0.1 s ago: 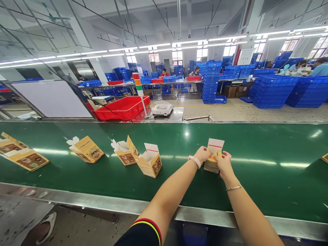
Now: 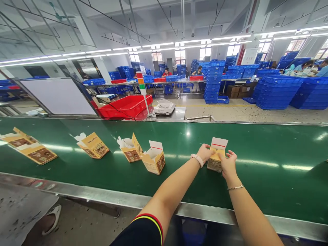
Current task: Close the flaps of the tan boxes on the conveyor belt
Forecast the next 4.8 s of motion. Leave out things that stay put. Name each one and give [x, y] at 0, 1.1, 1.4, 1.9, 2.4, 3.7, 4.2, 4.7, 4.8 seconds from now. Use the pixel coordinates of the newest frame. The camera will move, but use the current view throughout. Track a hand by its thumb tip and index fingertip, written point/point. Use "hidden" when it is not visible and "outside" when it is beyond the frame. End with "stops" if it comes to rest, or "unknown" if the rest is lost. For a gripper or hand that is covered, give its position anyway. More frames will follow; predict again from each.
tan cardboard box: [216, 159] [300, 166] stops
tan cardboard box: [154, 161] [177, 152] [178, 149] [189, 173] [191, 183] [256, 176] stops
tan cardboard box: [131, 150] [131, 150] [131, 150] [131, 150] [131, 150] [186, 152] [194, 159] [204, 162] [205, 162]
left hand: [215, 153]/[211, 148] [173, 154]/[166, 146] [176, 149]/[172, 144] [185, 158]/[186, 167] [190, 179]/[186, 188] [189, 159]/[178, 144] [193, 160]/[195, 159] [203, 156]/[197, 152] [206, 157]/[200, 153]
right hand: [219, 152]/[228, 151] [179, 154]/[183, 153] [183, 156]/[187, 149] [190, 158]/[188, 160] [196, 179]/[198, 187] [207, 191]/[211, 181] [195, 162]/[195, 157] [205, 156]/[211, 154] [206, 157]/[213, 153]

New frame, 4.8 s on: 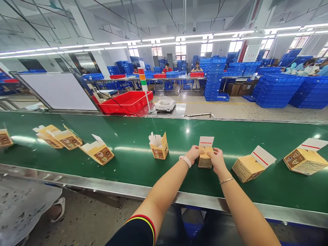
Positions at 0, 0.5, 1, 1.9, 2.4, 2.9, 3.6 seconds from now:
tan cardboard box: [206, 156] [240, 154] stops
tan cardboard box: [159, 147] [159, 147] [171, 146] [189, 141] [196, 143] [203, 144] [214, 145]
left hand: [206, 152]/[200, 149] [171, 148]/[166, 146] [172, 143]/[169, 132] [189, 138]/[187, 134] [195, 140]/[189, 133] [196, 139]/[192, 136] [144, 164]/[142, 163]
right hand: [206, 152]/[212, 149] [216, 158]/[227, 152] [175, 155]/[176, 141] [193, 138]/[197, 141] [198, 140]/[202, 139] [204, 139]/[205, 140] unknown

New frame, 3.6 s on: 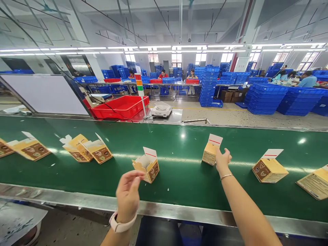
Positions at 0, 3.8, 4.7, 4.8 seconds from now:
tan cardboard box: [147, 167] [181, 162] [194, 169] [194, 169]
tan cardboard box: [98, 150] [98, 150] [98, 150] [148, 153]
left hand: [138, 174]/[135, 173] [181, 158]/[176, 152] [135, 136]/[139, 137] [145, 142]/[148, 144]

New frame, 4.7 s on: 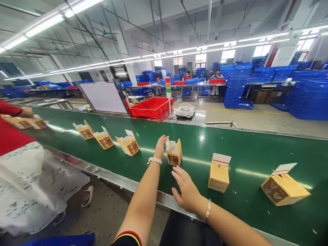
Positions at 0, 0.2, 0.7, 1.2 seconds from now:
tan cardboard box: [174, 154] [178, 155] [187, 160] [195, 166]
left hand: [162, 136]/[165, 137] [171, 143]/[173, 145] [186, 154]/[179, 146] [195, 159]/[190, 156]
right hand: [174, 189]/[169, 173] [170, 175]/[171, 158] [187, 156]/[192, 154] [194, 158]/[197, 155]

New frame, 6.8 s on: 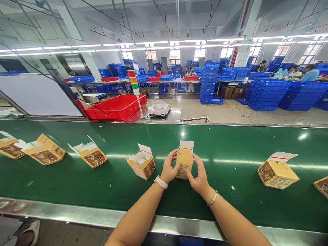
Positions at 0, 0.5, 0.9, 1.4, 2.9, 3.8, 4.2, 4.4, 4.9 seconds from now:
tan cardboard box: [184, 163] [191, 165] [192, 163] [200, 163] hidden [249, 209] [252, 216] [271, 218] [290, 234]
left hand: [180, 162]/[178, 151] [186, 168]/[189, 164] [188, 164]/[190, 153] [197, 157]/[200, 158] [181, 162]/[183, 162] [231, 197]/[233, 193] [240, 199]/[235, 183] [246, 198]/[246, 185] [264, 217]/[256, 199]
right hand: [188, 171]/[195, 157] [190, 164]/[191, 155] [196, 157]/[191, 160] [201, 154]/[205, 154] unknown

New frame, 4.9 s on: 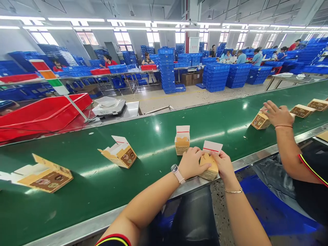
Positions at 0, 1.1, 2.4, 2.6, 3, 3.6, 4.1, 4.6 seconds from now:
tan cardboard box: [209, 166] [214, 159] [237, 133] [237, 133] [237, 133] hidden hidden hidden
tan cardboard box: [182, 143] [200, 139] [206, 145] [208, 144] [211, 137] stops
tan cardboard box: [121, 154] [121, 154] [121, 154] [121, 154] [172, 139] [182, 138] [190, 139] [197, 136]
left hand: [210, 165]/[205, 156] [203, 154]/[200, 139] [205, 144]/[200, 140] [207, 142]/[202, 139] [178, 146]/[173, 148] [181, 136]/[184, 139] [190, 134]/[185, 129] [196, 132]/[194, 132]
right hand: [211, 151]/[209, 150] [217, 145]/[215, 145] [208, 143]/[214, 142] [211, 142]/[216, 141] [200, 147]/[209, 140] [180, 140]/[181, 139] [193, 134]/[197, 133] [203, 132]/[203, 130]

